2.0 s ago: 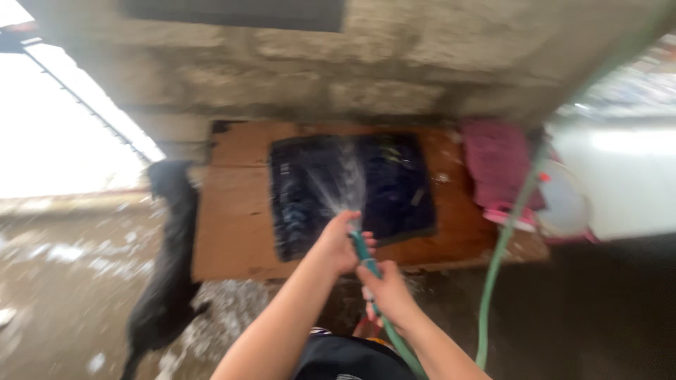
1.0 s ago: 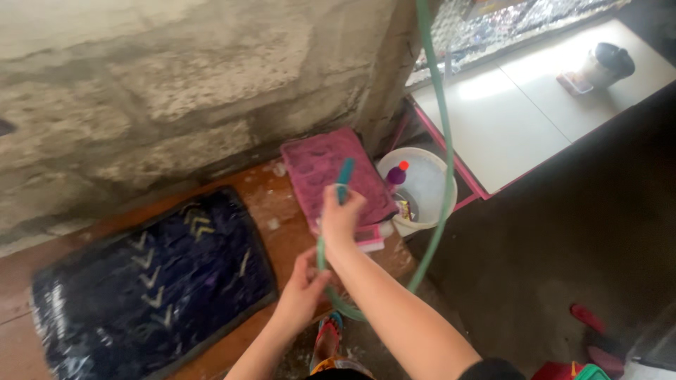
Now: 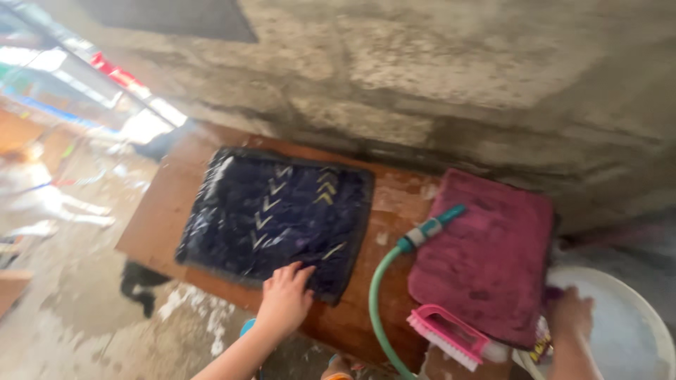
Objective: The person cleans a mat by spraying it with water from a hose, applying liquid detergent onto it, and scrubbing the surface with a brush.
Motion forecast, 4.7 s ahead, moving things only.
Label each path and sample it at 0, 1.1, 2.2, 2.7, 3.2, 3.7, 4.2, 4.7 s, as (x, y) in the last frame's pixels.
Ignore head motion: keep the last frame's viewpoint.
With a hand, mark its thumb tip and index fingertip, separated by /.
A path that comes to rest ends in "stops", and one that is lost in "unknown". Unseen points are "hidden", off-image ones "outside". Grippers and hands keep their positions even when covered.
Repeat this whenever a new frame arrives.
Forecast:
purple plastic bottle: (553, 293) (149, 349) (170, 204) (130, 169) (61, 210) (87, 253) (139, 309) outside
small red bottle cap: hidden (203, 345) (272, 331) (288, 329) (267, 311) (214, 287) (123, 343) outside
left hand: (307, 291)/(306, 264) (252, 337)/(240, 276) (197, 221)/(198, 191) (161, 195)/(148, 168) (94, 232)/(79, 208) (102, 275)/(108, 232) (150, 331)/(185, 281) outside/(372, 362)
right hand: (555, 295)/(570, 286) (231, 304)/(255, 317) (278, 328)/(299, 313) (288, 325)/(308, 311) (267, 310)/(284, 295) (213, 298)/(229, 275) (137, 355)/(145, 325) outside

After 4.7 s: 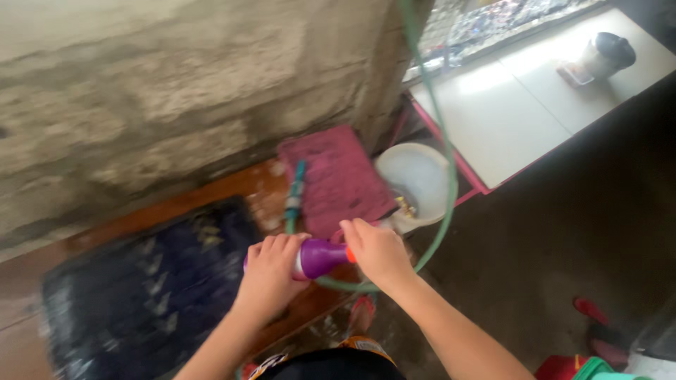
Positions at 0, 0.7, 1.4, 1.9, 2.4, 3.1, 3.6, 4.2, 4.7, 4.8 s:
purple plastic bottle: (306, 259) (495, 150) (394, 166) stops
small red bottle cap: (351, 253) (543, 148) (399, 161) (404, 156) stops
Ariel detergent sachet: (404, 206) (404, 206) (404, 206) (404, 206) (394, 202) (380, 174) (407, 161) (394, 154) (220, 224) (192, 251)
left hand: (306, 281)/(308, 236) (445, 157)/(430, 129) (370, 210)/(358, 199) (359, 218)/(345, 208) (359, 225)/(345, 211) (357, 220)/(342, 207) (406, 176)/(378, 149) (391, 181)/(372, 166) (223, 264)/(228, 256) (188, 292)/(196, 284)
right hand: (342, 224)/(352, 234) (531, 136)/(539, 147) (396, 166)/(391, 154) (401, 150)/(399, 143) (369, 192)/(366, 187) (385, 157)/(386, 159) (425, 146)/(428, 147) (422, 133)/(417, 139) (256, 226)/(247, 231) (203, 288)/(204, 296)

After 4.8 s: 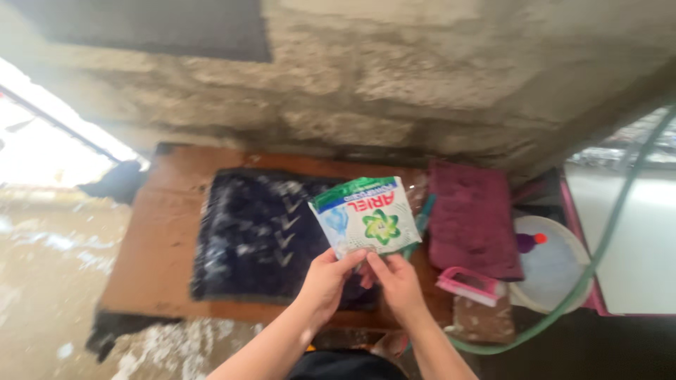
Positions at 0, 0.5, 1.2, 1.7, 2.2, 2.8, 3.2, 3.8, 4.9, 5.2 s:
Ariel detergent sachet: (367, 218) (315, 241) (323, 233) (322, 231) (325, 236) (317, 245) (319, 249) (324, 243) (341, 244) (346, 241)
left hand: (360, 251)/(363, 247) (297, 261)/(306, 256) (310, 274)/(320, 273) (305, 261)/(312, 260) (315, 269)/(323, 266) (316, 268)/(320, 262) (313, 263)/(322, 259) (317, 261)/(326, 257) (319, 238)/(333, 235) (329, 241)/(341, 238)
right hand: (371, 255)/(363, 260) (322, 273)/(325, 296) (323, 278)/(320, 290) (327, 279)/(320, 287) (319, 283)/(312, 295) (323, 275)/(325, 287) (322, 278)/(323, 292) (326, 273)/(324, 282) (341, 256)/(352, 261) (339, 251)/(343, 247)

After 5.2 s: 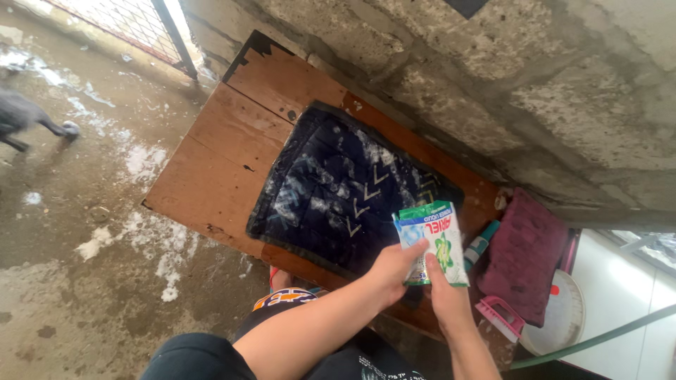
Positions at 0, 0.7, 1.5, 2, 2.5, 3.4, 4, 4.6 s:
Ariel detergent sachet: (431, 244) (430, 250) (418, 262) (439, 272) (421, 275) (417, 288) (411, 280) (419, 296)
left hand: (424, 241)/(433, 241) (404, 221)/(411, 225) (289, 214)/(326, 203) (333, 259)/(324, 239) (431, 265)/(434, 265) (423, 252)/(426, 255) (409, 234)/(414, 242) (367, 226)/(376, 201)
right hand: (430, 255)/(426, 248) (428, 265)/(423, 264) (418, 277)/(412, 284) (428, 283)/(420, 294) (412, 290)/(403, 285) (461, 271)/(428, 273) (423, 266)/(410, 264) (438, 282)/(426, 284)

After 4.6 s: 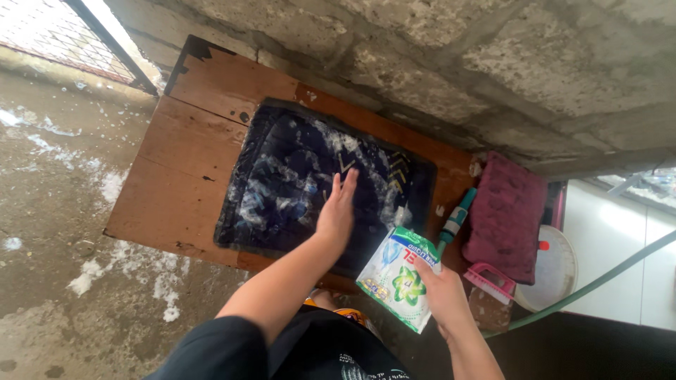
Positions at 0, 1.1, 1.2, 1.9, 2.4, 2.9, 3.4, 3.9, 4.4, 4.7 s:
Ariel detergent sachet: (401, 279) (409, 275) (412, 267) (471, 252) (567, 267) hidden hidden hidden hidden hidden
pink scrub brush: (490, 282) (490, 282) (490, 282) (490, 282) (490, 282) (478, 289) (350, 236) (300, 178) (309, 138) (279, 122)
left hand: (343, 217)/(348, 191) (361, 226)/(365, 244) (373, 239)/(380, 251) (431, 250)/(429, 252) (379, 255)/(372, 247) (301, 245)/(293, 229) (250, 240)/(242, 208) (239, 259)/(253, 230) (253, 260)/(256, 229) (254, 263)/(261, 232)
right hand: (418, 261)/(407, 265) (429, 270)/(419, 261) (438, 270)/(427, 258) (486, 276)/(476, 270) (529, 271)/(544, 262) (483, 303)/(498, 293) (349, 251)/(361, 222) (293, 186)/(302, 178) (294, 158)/(307, 143) (266, 153)/(277, 131)

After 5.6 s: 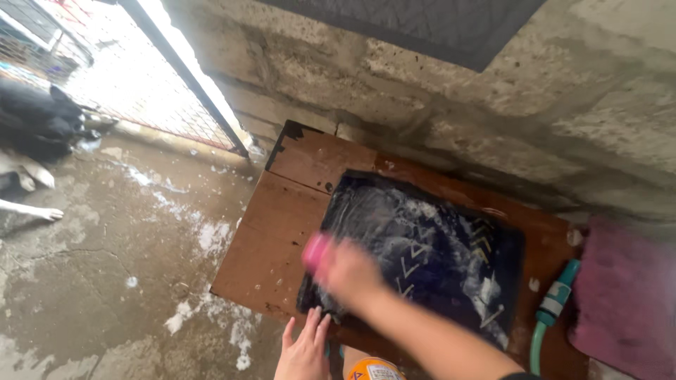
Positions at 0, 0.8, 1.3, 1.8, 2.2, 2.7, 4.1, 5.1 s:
pink scrub brush: (321, 255) (323, 256) (390, 183) (349, 202) (313, 285) (355, 316) (470, 268) (319, 248)
left hand: (322, 357)/(326, 313) (316, 347)/(315, 316) (307, 351)/(311, 317) (305, 348)/(308, 313) (310, 339)/(301, 325) (301, 345)/(306, 311) (330, 351)/(352, 314) (352, 343)/(344, 308)
right hand: (322, 276)/(332, 244) (334, 233)/(352, 208) (383, 193)/(399, 180) (346, 212)/(360, 196) (322, 297)/(328, 275) (351, 335)/(363, 317) (462, 276)/(460, 278) (317, 256)/(327, 230)

